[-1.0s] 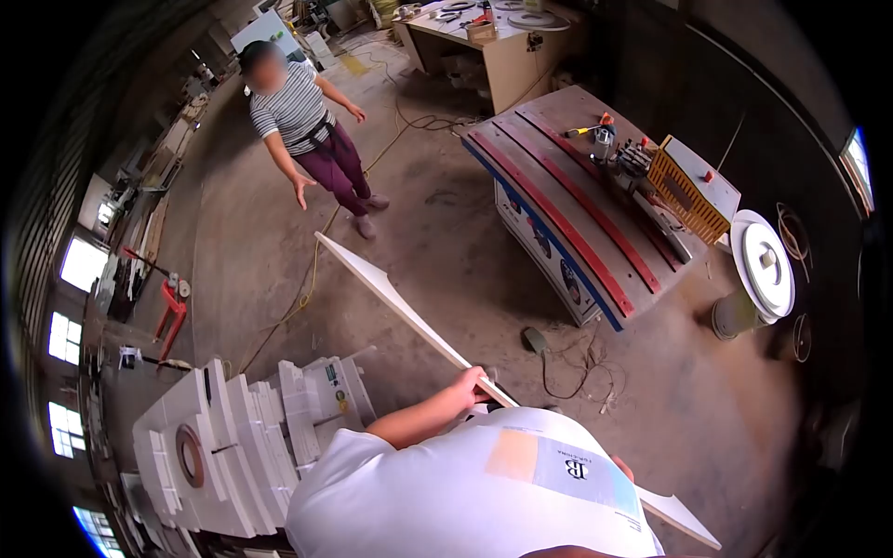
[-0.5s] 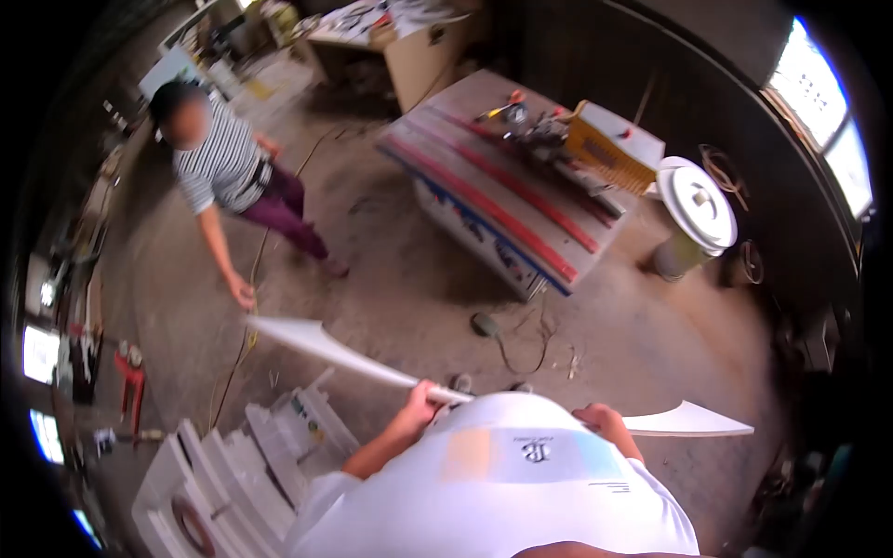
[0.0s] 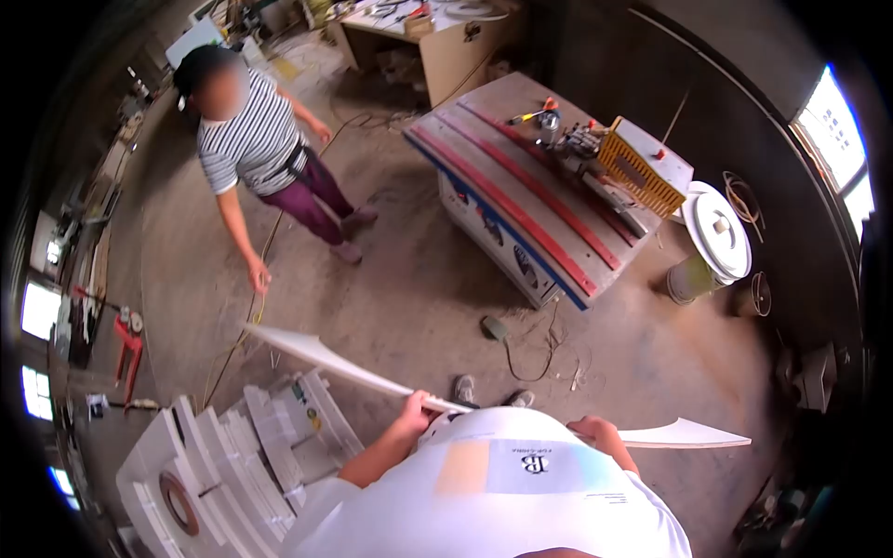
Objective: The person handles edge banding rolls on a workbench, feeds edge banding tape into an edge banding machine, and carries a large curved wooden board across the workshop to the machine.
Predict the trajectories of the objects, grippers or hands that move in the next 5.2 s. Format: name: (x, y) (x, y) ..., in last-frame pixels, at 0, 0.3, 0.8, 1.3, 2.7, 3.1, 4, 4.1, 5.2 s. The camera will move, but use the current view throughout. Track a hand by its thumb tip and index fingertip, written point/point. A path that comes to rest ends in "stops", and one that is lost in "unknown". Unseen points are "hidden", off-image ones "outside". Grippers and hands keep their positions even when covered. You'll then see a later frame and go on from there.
large curved white board: (458, 407) (456, 405) (446, 405) (449, 400) (474, 404) (457, 401) (450, 393) (456, 393) (491, 395)
left hand: (426, 394)/(431, 395) (427, 392)/(429, 394) (427, 392)/(428, 393) (428, 382)/(433, 384) (432, 377)/(434, 375) (426, 384)/(429, 382) (391, 363)/(404, 347) (389, 352)/(407, 342) (465, 343)/(481, 343)
right hand: (568, 428)/(576, 430) (570, 431)/(577, 427) (572, 441)/(572, 436) (566, 439)/(568, 439) (564, 438)/(570, 445) (565, 439)/(573, 446) (558, 425)/(560, 435) (558, 421)/(560, 431) (572, 465)/(568, 477)

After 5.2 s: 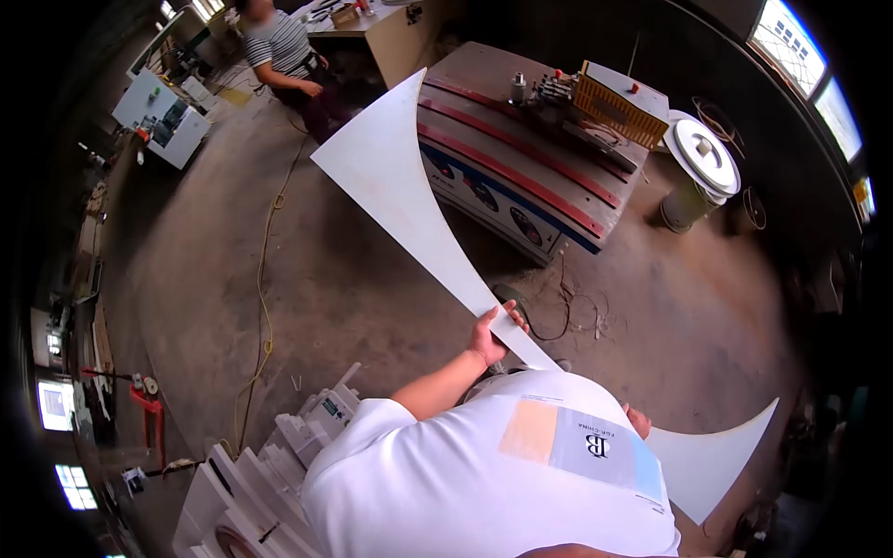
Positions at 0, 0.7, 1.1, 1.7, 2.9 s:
large curved white board: (533, 354) (614, 394) (646, 400) (693, 373) (724, 352)
left hand: (497, 307)/(512, 304) (586, 350)/(600, 359) (624, 373)/(643, 382) (667, 349)/(685, 354) (710, 332)/(708, 338)
right hand: (626, 405)/(624, 418) (671, 423)/(668, 433) (681, 410)/(681, 419) (743, 384)/(746, 391) (763, 355)/(765, 356)

